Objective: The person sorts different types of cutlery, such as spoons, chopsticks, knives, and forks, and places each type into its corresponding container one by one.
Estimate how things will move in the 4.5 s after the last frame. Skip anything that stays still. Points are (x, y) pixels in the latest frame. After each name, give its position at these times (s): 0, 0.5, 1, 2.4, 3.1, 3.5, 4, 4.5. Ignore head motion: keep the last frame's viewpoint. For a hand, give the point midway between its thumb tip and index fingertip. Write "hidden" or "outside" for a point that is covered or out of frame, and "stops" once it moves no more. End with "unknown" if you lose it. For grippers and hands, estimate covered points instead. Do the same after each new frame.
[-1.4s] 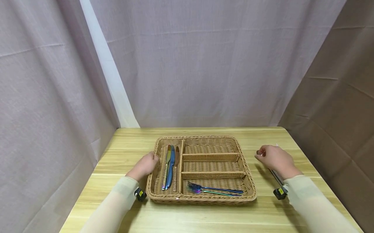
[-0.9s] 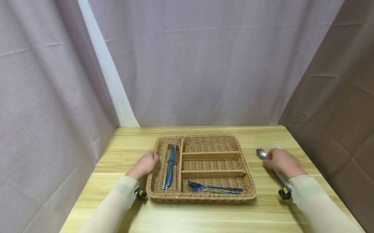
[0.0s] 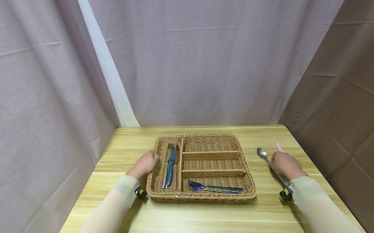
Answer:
silver spoon with patterned handle: (269, 164) (271, 164) (276, 164) (241, 151) (219, 158) (214, 161) (210, 164) (210, 167)
right hand: (278, 164) (281, 164) (281, 164) (248, 147) (225, 155) (220, 159) (217, 161) (217, 164)

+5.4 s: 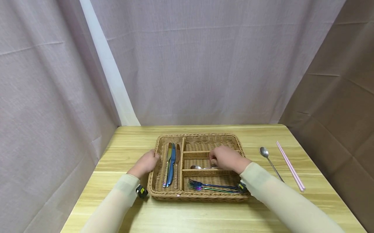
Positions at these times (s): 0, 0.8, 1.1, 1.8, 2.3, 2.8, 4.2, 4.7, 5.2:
long-handled silver spoon: (273, 166) (273, 166) (273, 166) (273, 166) (274, 167) (273, 167) (261, 159) (242, 156) (222, 156)
right hand: (220, 161) (234, 147) (247, 146) (277, 158) (278, 162) (279, 163) (264, 152) (244, 150) (227, 153)

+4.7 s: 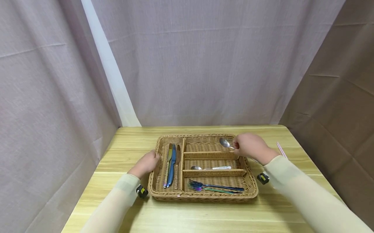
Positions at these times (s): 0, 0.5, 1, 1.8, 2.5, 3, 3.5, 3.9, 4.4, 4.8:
long-handled silver spoon: (240, 151) (222, 154) (221, 160) (217, 167) (216, 167) hidden hidden hidden hidden hidden
right hand: (244, 151) (227, 153) (222, 160) (219, 162) (217, 164) (218, 165) (226, 155) (241, 150) (256, 152) (270, 154)

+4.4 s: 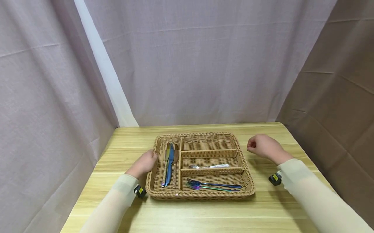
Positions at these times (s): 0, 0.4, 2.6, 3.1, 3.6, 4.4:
pink chopstick: (283, 161) (283, 161) hidden hidden hidden (260, 142)
right hand: (254, 149) (267, 151) unknown

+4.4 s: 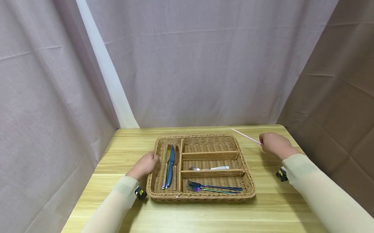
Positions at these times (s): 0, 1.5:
pink chopstick: (260, 144) (212, 145)
right hand: (268, 145) (223, 142)

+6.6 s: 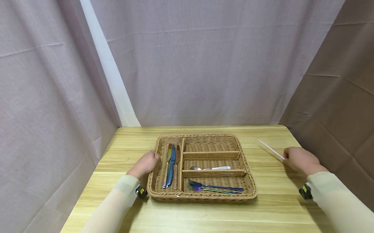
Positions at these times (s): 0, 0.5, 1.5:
pink chopstick: (284, 159) (269, 146) hidden
right hand: (292, 159) (276, 146) unknown

